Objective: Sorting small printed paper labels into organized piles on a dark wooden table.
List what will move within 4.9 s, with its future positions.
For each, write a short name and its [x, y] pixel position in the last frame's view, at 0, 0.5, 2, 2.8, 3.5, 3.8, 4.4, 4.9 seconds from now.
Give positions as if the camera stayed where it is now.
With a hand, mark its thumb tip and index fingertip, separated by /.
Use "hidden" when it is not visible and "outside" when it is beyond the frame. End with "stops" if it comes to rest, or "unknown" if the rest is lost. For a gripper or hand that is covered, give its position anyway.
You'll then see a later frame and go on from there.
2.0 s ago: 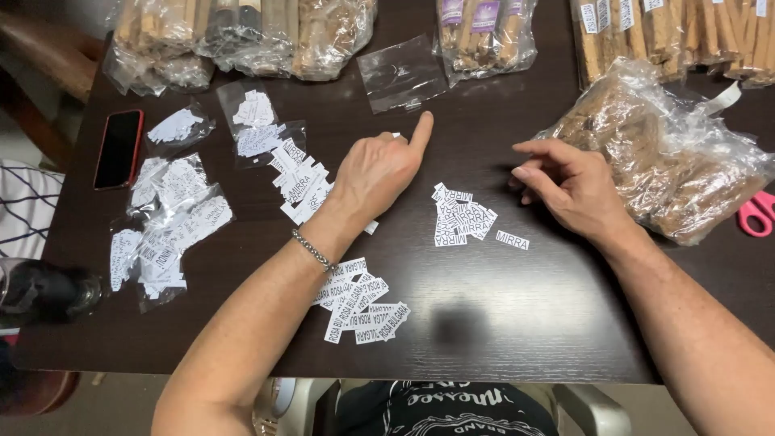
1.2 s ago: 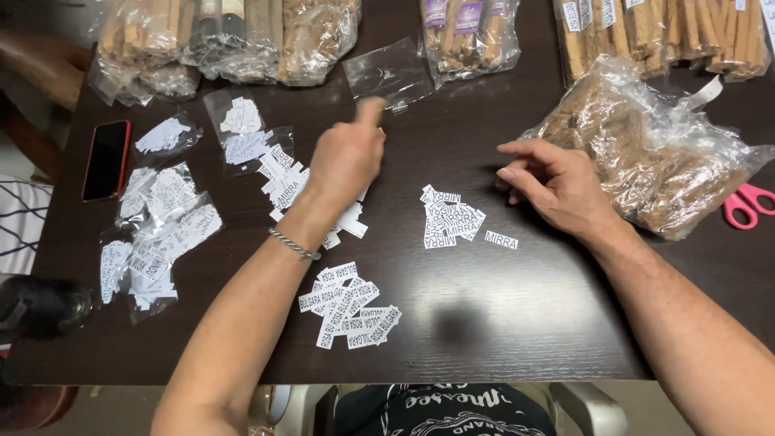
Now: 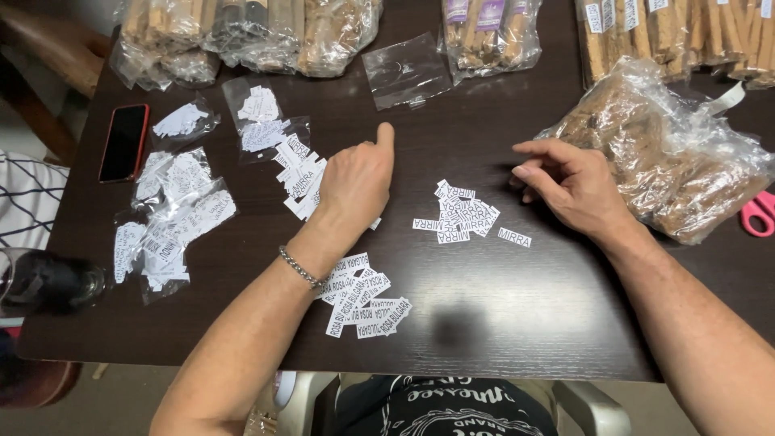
white MIRRA paper label: hidden [405, 187] [361, 155] stops
white ROSA BULGARA paper label: hidden hidden [368, 222] [368, 222] [368, 222] [368, 222] [362, 230] [357, 236]
left hand: [373, 175]/[380, 148] [396, 192]/[407, 153] [367, 174]/[373, 146] [356, 209]/[356, 178] [368, 261]/[384, 223] [362, 233]/[367, 195] [342, 206]/[352, 208] [361, 235]/[357, 237]

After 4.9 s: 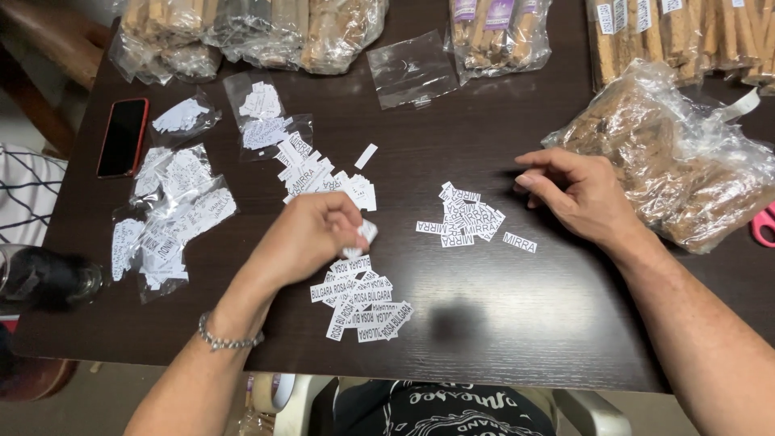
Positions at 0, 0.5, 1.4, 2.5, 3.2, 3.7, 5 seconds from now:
white MIRRA paper label: [364, 155] [372, 149] [431, 192] hidden hidden hidden hidden
white ROSA BULGARA paper label: [361, 237] [385, 282] stops
white ROSA BULGARA paper label: hidden hidden hidden [359, 182] [418, 192] [475, 218] [487, 222]
left hand: [365, 237]/[362, 238] [368, 159]/[360, 139] [420, 187]/[434, 178] [345, 191]/[355, 173] [408, 187]/[387, 165] [456, 209]/[445, 181] [471, 206]/[476, 181]
right hand: [523, 178]/[517, 165] [525, 177]/[520, 163] [521, 179]/[517, 164] [520, 179]/[516, 163] [494, 199]/[495, 164] [488, 201]/[477, 199] [489, 206]/[491, 172]

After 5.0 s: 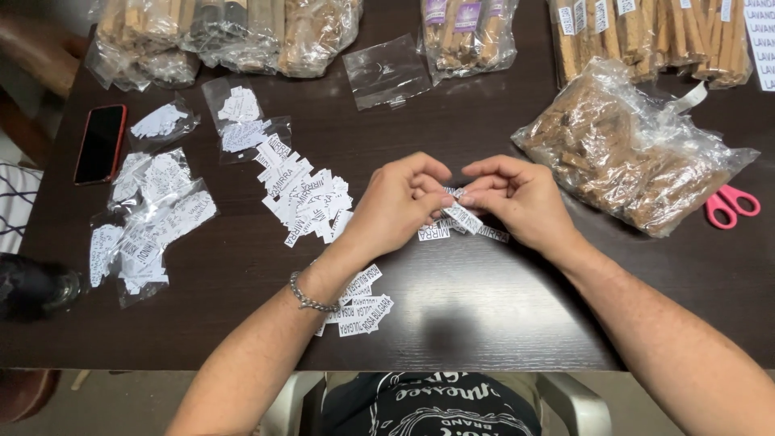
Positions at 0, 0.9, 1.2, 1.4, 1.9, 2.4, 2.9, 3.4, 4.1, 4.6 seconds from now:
white ROSA BULGARA paper label: hidden [339, 229] [336, 219] [335, 213] [330, 197] [358, 280] [358, 280] hidden hidden hidden
white MIRRA paper label: hidden hidden hidden hidden hidden hidden [337, 192] [405, 210] stops
left hand: [445, 202]/[450, 177] [324, 270]/[317, 246] [324, 228]/[347, 196] [313, 210]/[332, 194] [322, 196]/[323, 194] [344, 248]/[354, 223] [322, 204]/[332, 185] [360, 224]/[393, 183] [241, 210]/[249, 166] [224, 232]/[227, 190]
right hand: [464, 201]/[465, 169] [499, 161]/[502, 133] [503, 159]/[504, 133] [502, 162]/[503, 135] [498, 165]/[498, 136] [497, 166]/[497, 139] stops

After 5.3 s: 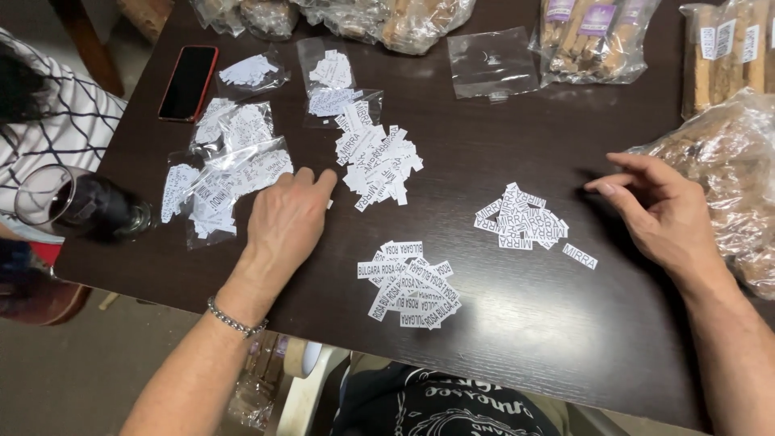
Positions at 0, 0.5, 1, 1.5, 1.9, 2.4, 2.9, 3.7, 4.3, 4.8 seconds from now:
white MIRRA paper label: [328, 203] [325, 208] [323, 195] [383, 213] hidden hidden hidden hidden hidden hidden
white MIRRA paper label: hidden hidden hidden hidden hidden [400, 196] [408, 193] [422, 190] [491, 210] [472, 213]
left hand: [296, 197]/[313, 200] [287, 204]/[299, 215] [313, 193]/[312, 195] [381, 226]/[388, 202] [455, 199]/[474, 182] [385, 220]/[395, 183] [376, 195]/[413, 177] [405, 189]/[419, 187] [485, 204]/[477, 191] [331, 197]/[338, 157]
right hand: [602, 188]/[607, 159] [599, 191]/[602, 164] [598, 190]/[600, 163] [597, 191]/[599, 165] [599, 192]/[600, 165] [597, 194]/[598, 168] [596, 195]/[599, 167] [594, 193]/[593, 171] stops

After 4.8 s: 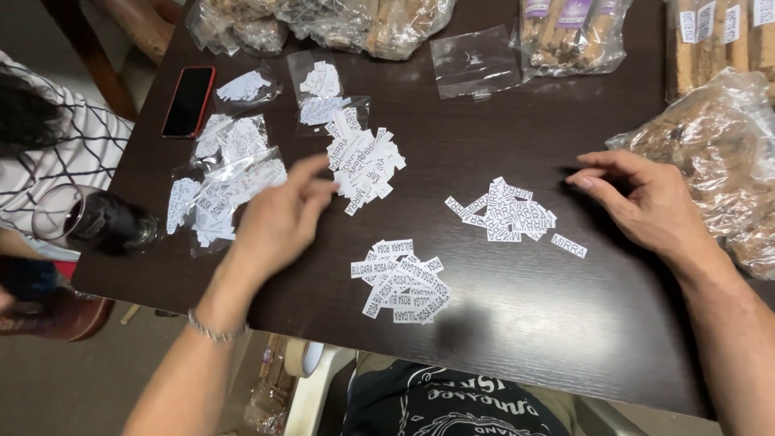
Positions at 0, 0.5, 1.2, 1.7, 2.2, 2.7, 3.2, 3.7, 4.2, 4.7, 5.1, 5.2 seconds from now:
white MIRRA paper label: [355, 203] [390, 217] [471, 196] [471, 196] [471, 196] [471, 196] [471, 196] [471, 196] [471, 196] hidden hidden hidden
white MIRRA paper label: hidden hidden hidden hidden [338, 152] [402, 189] [471, 230] stops
white MIRRA paper label: hidden hidden hidden hidden hidden hidden hidden [415, 128] [452, 161] [477, 189] stops
white MIRRA paper label: hidden hidden hidden hidden hidden hidden hidden hidden [395, 140] [401, 139] [406, 127] [413, 130]
left hand: [321, 198]/[327, 159] [354, 240]/[375, 200] [378, 188]/[369, 135] [368, 179]/[371, 149] [332, 167]/[337, 146] [332, 181]/[321, 160] [426, 186]/[414, 159] [386, 144]/[411, 88] [406, 190]/[455, 131] [396, 144]/[403, 85] [397, 120]/[395, 82] [406, 121]/[395, 88]

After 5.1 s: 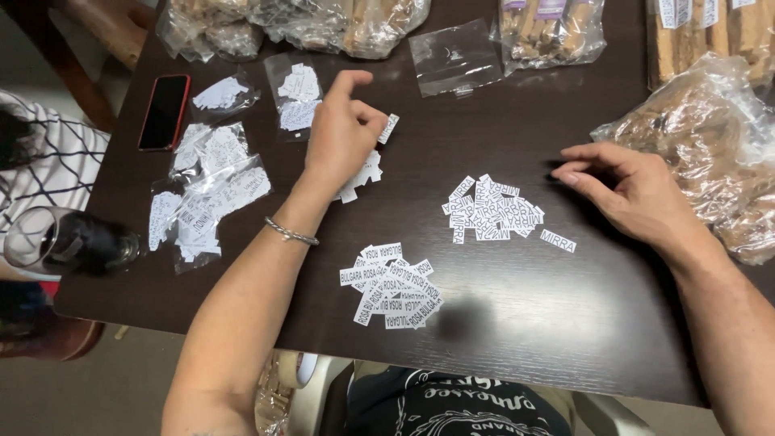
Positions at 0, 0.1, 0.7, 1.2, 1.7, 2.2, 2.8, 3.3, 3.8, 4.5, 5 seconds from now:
white MIRRA paper label: [387, 128] [395, 131] [450, 196] [450, 196] [450, 196] [450, 196] hidden hidden hidden hidden hidden
white MIRRA paper label: hidden hidden hidden hidden hidden [377, 164] [422, 188] stops
small white paper label: hidden hidden hidden hidden hidden hidden hidden hidden [389, 178] [381, 164] [381, 168]
left hand: [378, 122]/[373, 83] [388, 123]/[375, 89] [378, 158]/[379, 113] [361, 144]/[348, 107] [339, 142]/[346, 114] [379, 143]/[371, 130] [420, 144]/[421, 134] [398, 187]/[412, 158] [375, 170]/[392, 130] [381, 171]/[395, 124] [372, 164]/[384, 153]

